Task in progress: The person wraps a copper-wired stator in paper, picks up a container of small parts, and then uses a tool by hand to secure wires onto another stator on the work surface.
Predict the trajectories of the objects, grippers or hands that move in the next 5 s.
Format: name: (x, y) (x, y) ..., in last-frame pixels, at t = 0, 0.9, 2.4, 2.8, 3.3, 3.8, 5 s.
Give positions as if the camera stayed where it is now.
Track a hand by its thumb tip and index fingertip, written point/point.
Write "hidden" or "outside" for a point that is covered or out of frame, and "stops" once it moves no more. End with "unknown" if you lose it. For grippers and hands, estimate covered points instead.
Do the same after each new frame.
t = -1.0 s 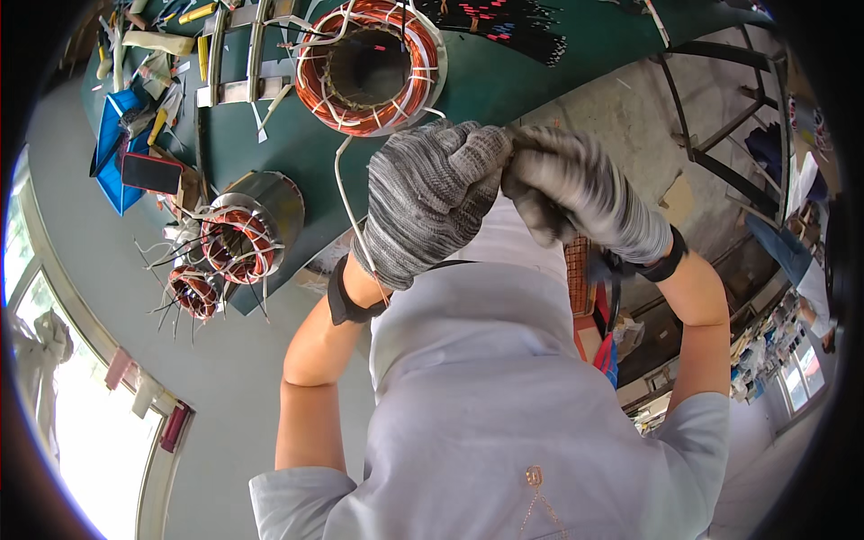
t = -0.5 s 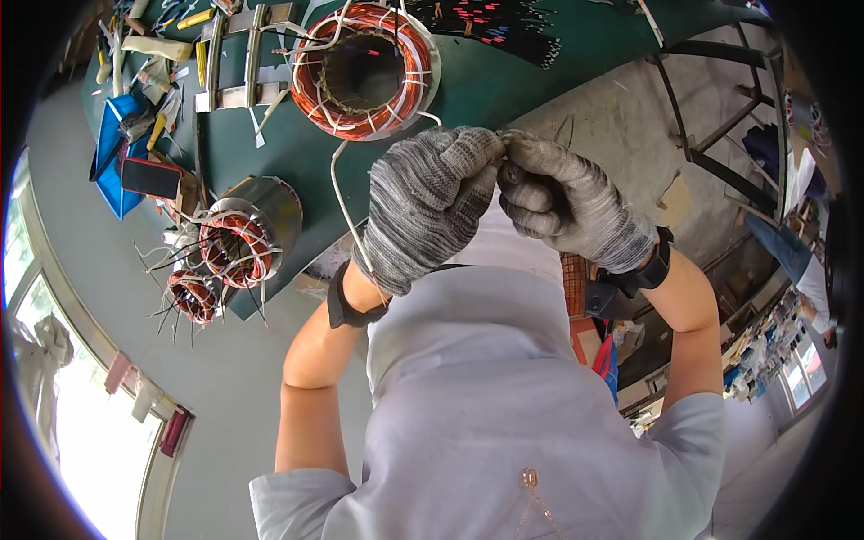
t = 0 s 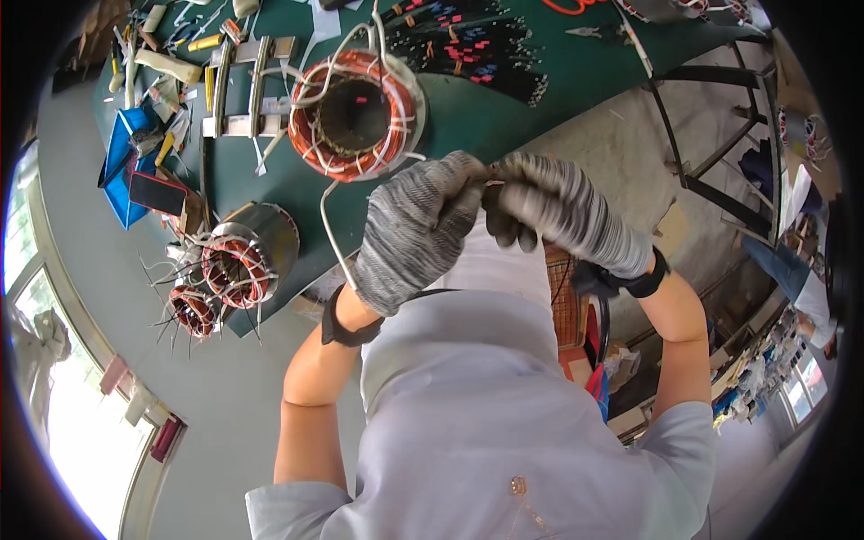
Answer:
small dark cutting pliers: (591, 32) (588, 35) (494, 205) (457, 189) (465, 183) hidden (578, 28)
left hand: (475, 192)/(480, 180) (470, 161)/(478, 155) (475, 209)/(477, 183) (460, 193)/(473, 200) (464, 190)/(479, 201) (499, 221)/(497, 212) (336, 105)/(360, 106)
right hand: (506, 201)/(499, 197) (599, 67)/(599, 33) (510, 229)/(494, 212) (476, 157)/(446, 135) (484, 161)/(461, 132) (534, 187)/(525, 162) (577, 46)/(586, 30)

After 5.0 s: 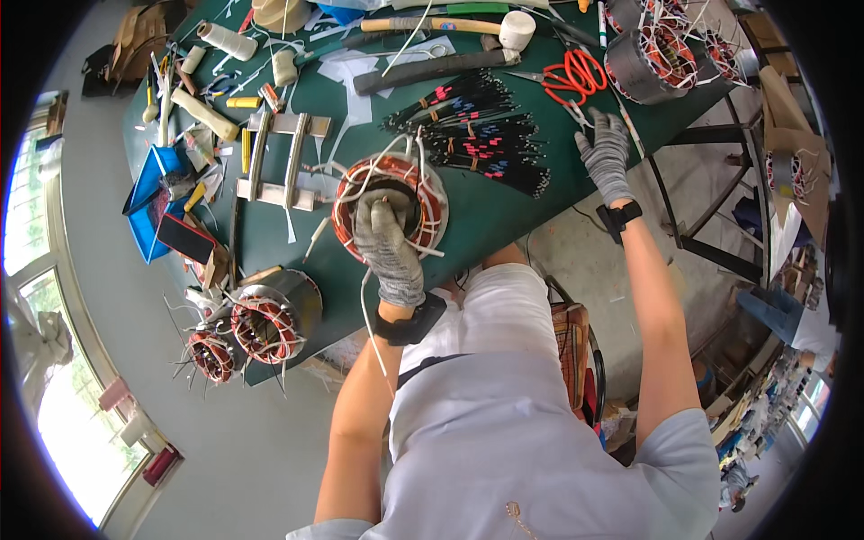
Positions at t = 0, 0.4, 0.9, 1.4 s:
left hand: (377, 199)/(396, 200) (369, 201)/(390, 195) (536, 259)/(541, 242) (483, 139)/(477, 109)
right hand: (580, 133)/(589, 117) (496, 110)/(494, 100) (491, 104)/(488, 100) (485, 100)/(481, 97)

